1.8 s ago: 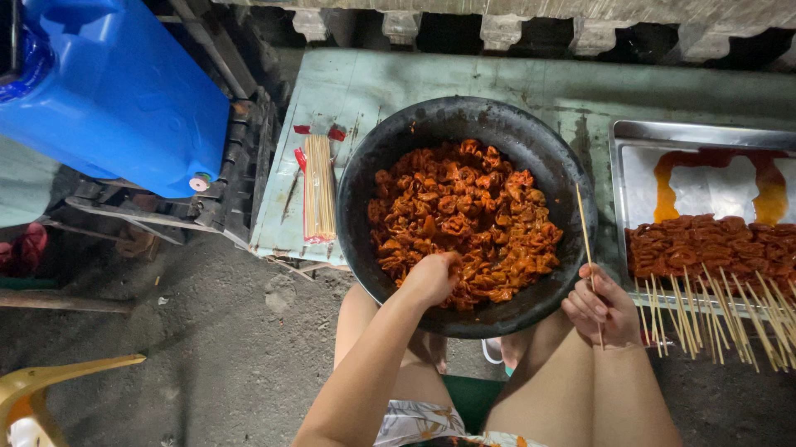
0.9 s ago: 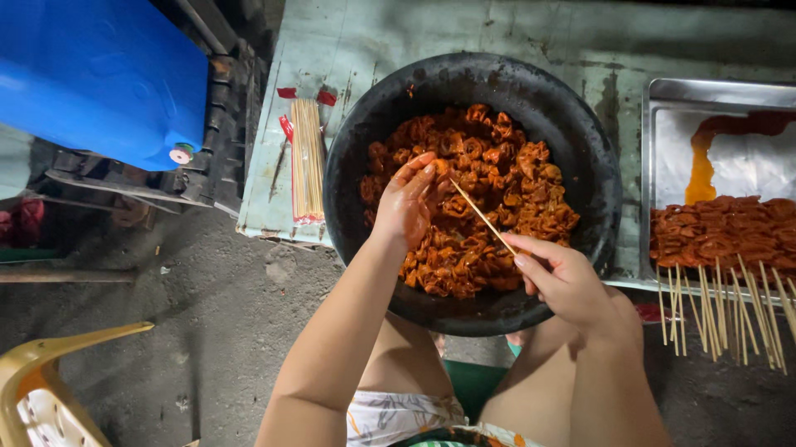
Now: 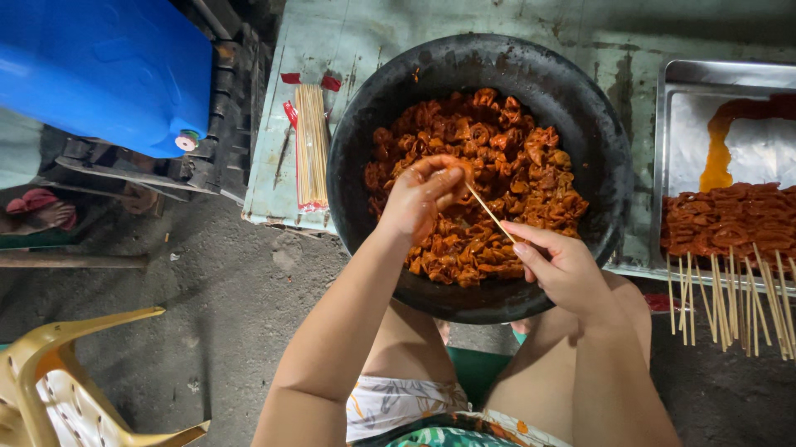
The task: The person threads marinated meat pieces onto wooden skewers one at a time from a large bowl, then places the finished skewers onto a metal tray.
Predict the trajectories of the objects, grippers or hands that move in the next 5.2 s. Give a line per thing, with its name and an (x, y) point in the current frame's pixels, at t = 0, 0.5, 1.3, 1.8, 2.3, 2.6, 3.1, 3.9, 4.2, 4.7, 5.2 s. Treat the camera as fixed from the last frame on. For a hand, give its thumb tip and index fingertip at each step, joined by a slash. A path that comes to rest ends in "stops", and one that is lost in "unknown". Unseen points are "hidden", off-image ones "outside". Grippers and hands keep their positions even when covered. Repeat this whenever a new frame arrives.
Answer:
wooden skewer: (500, 226) (472, 196) (493, 178) (488, 179) (488, 181) (491, 179) (466, 205) (463, 208) (462, 211) (454, 209) (460, 194)
marinated meat piece: (455, 171) (470, 187) (494, 181) (489, 183) (490, 184) (495, 186) (472, 209) (468, 210) (462, 210) (457, 209) (461, 199)
marinated meat piece: hidden hidden hidden hidden hidden (439, 193) (416, 165) (417, 171) (417, 173) (437, 188) (451, 188)
left hand: (456, 170)/(459, 165) (465, 188)/(468, 173) (421, 185)/(416, 177) (432, 230)/(436, 224) (452, 242)/(453, 229) (449, 191)/(453, 185) (407, 165)/(416, 158) (417, 170)/(417, 161) (418, 172)/(416, 159) (437, 187)/(443, 183) (412, 227)/(412, 226)
right hand: (515, 249)/(503, 223) (496, 229)/(491, 213) (519, 222)/(513, 207) (515, 224)/(509, 211) (514, 222)/(509, 209) (521, 226)/(516, 208) (509, 245)/(498, 224) (501, 243)/(489, 225) (495, 244)/(483, 226) (489, 245)/(478, 227) (495, 235)/(486, 217)

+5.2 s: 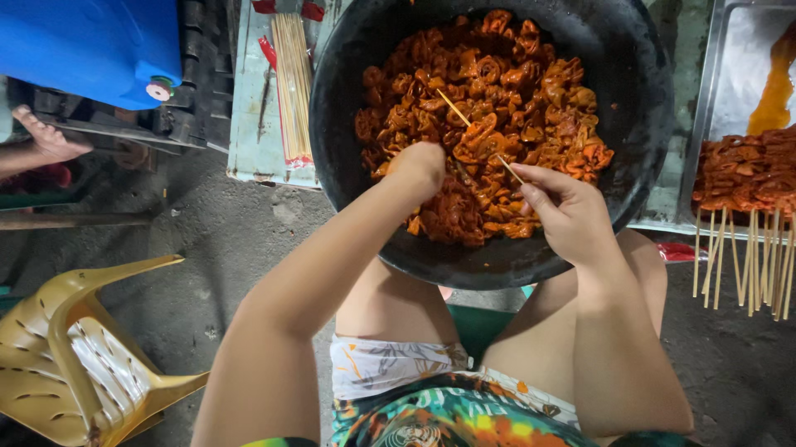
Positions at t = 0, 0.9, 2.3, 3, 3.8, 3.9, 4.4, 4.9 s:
wooden skewer: (485, 142) (510, 131) (494, 151) (484, 164) (482, 160) (483, 161) (477, 155) (473, 153)
marinated meat piece: (486, 147) (515, 136) (503, 158) (494, 171) (489, 165) (490, 166) (484, 161) (480, 160)
marinated meat piece: (475, 134) (504, 123) (492, 144) (482, 158) (478, 151) (478, 152) (475, 148) (469, 149)
marinated meat piece: hidden (457, 119) (429, 117) (425, 119) (427, 113) (427, 114) (457, 136) (450, 131)
left hand: (431, 177)/(431, 175) (459, 136)/(467, 120) (427, 119)/(427, 112) (426, 115)/(426, 108) (419, 112)/(417, 102) (418, 112)/(416, 105) (450, 131)/(452, 124) (478, 146)/(472, 126)
right hand: (525, 190)/(516, 168) (545, 181)/(539, 160) (542, 201)/(532, 177) (534, 211)/(520, 185) (529, 206)/(518, 182) (528, 207)/(517, 182) (521, 205)/(510, 182) (515, 200)/(506, 184)

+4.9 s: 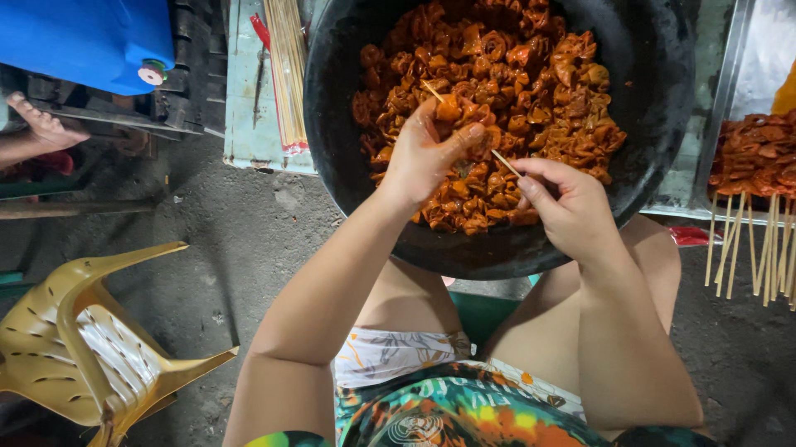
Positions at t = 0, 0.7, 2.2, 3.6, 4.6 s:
wooden skewer: (476, 134) (537, 95) (525, 105) stops
marinated meat piece: (484, 142) (545, 112) (535, 118) stops
marinated meat piece: (473, 129) (535, 91) (524, 97) stops
marinated meat piece: (451, 110) (520, 65) (504, 78) stops
left hand: (482, 127)/(475, 105) (439, 175)/(448, 169) (459, 170)/(463, 168) (501, 190)/(513, 179) (496, 167)/(490, 170)
right hand: (521, 184)/(512, 166) (565, 162)/(562, 142) (559, 164)/(555, 144) stops

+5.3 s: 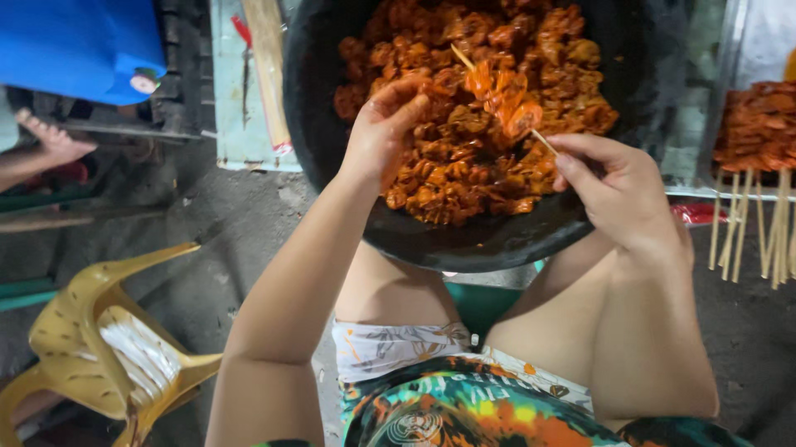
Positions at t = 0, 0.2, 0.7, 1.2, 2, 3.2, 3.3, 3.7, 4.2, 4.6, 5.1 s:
wooden skewer: (510, 106) (493, 125) (488, 133) (484, 130) (481, 116) (601, 86) (687, 103) outside outside hidden hidden
marinated meat piece: (522, 119) (509, 135) (503, 144) (499, 140) (496, 131) (611, 103) (692, 119) outside outside hidden hidden
marinated meat piece: (507, 101) (491, 121) (485, 130) (481, 125) (481, 114) (597, 72) (681, 86) outside hidden hidden hidden
marinated meat piece: (485, 82) (466, 108) (460, 116) (461, 109) (465, 98) (581, 39) (669, 50) outside hidden hidden hidden
marinated meat piece: (425, 89) (417, 79) (422, 81) (440, 84) (443, 76) (563, 4) (654, 14) outside hidden hidden hidden
left hand: (423, 100)/(426, 79) (403, 88)/(404, 70) (413, 86)/(409, 72) (425, 89)/(426, 72) (457, 104)/(443, 70) (467, 206)/(460, 174) (465, 206)/(460, 174) (464, 201)/(458, 173) (460, 204)/(456, 178) (470, 217)/(464, 198) (457, 174)/(455, 158)
right hand: (558, 161)/(550, 142) (550, 175)/(538, 152) (544, 178)/(532, 158) (538, 177)/(526, 156) (530, 172)/(520, 151) (657, 185)/(648, 176) (734, 206)/(725, 196) outside outside (690, 62)/(695, 59) (760, 19)/(768, 20)

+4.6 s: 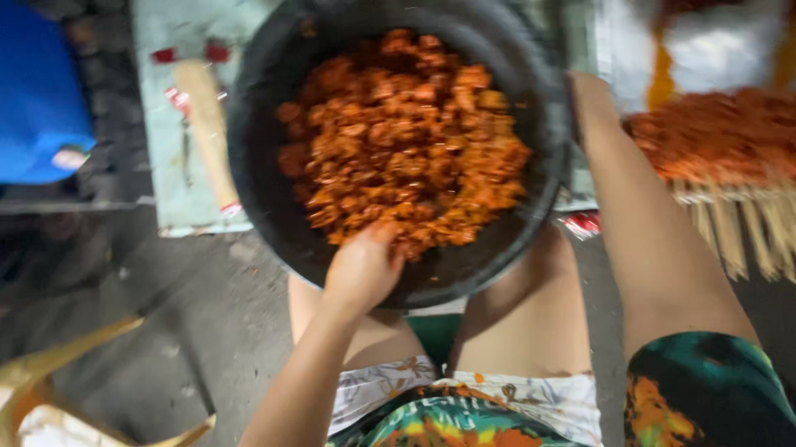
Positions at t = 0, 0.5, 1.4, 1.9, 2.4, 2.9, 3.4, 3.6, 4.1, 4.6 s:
wooden skewer: hidden hidden (554, 206) (517, 83) (470, 64) (440, 78) (394, 105) (396, 100) (402, 94) (406, 129)
marinated meat piece: hidden hidden hidden hidden hidden hidden hidden hidden (374, 118) (334, 117)
left hand: (401, 247)/(393, 232) (381, 211)/(376, 198) (414, 233)/(420, 227) (361, 95)/(361, 62) (408, 203)/(409, 175) (366, 166)/(369, 159) (358, 163)/(358, 147) (360, 119)/(367, 110) (379, 124)/(380, 113) (324, 119)/(333, 108)
right hand: (549, 94)/(553, 91) (585, 58)/(592, 58) (543, 240)/(541, 237) (514, 113)/(504, 124) (475, 124)/(471, 128) (463, 130)/(458, 129) (444, 142)/(434, 126) (445, 140)/(434, 124) (453, 135)/(443, 120) (459, 155)/(447, 142)

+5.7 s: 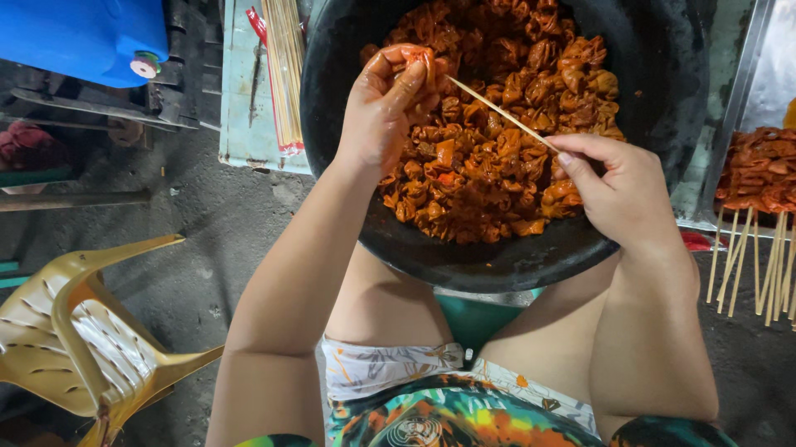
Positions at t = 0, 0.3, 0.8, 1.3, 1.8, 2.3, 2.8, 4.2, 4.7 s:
wooden skewer: (507, 117) (501, 121) (500, 121) (495, 102) (521, 84) (530, 81) (527, 78) (496, 126) (504, 100)
marinated meat piece: (427, 67) (440, 75) (447, 75) (508, 106) (536, 97) (544, 92) (543, 89) (516, 135) (520, 110)
marinated meat piece: hidden hidden hidden hidden hidden hidden hidden (435, 84) (501, 96)
left hand: (417, 63)/(419, 55) (434, 72)/(437, 65) (434, 72)/(437, 65) (494, 109)/(501, 93) (448, 158)/(445, 153) (464, 129)/(461, 115) (442, 157)/(446, 145) (428, 84)/(430, 74) (475, 102)/(481, 83)
right hand: (564, 157)/(553, 137) (557, 158)/(546, 140) (552, 157)/(543, 139) (546, 146)/(541, 129) (567, 137)/(562, 119) (574, 134)/(567, 117) (574, 134)/(569, 117) (554, 163)/(545, 143) (552, 146)/(547, 129)

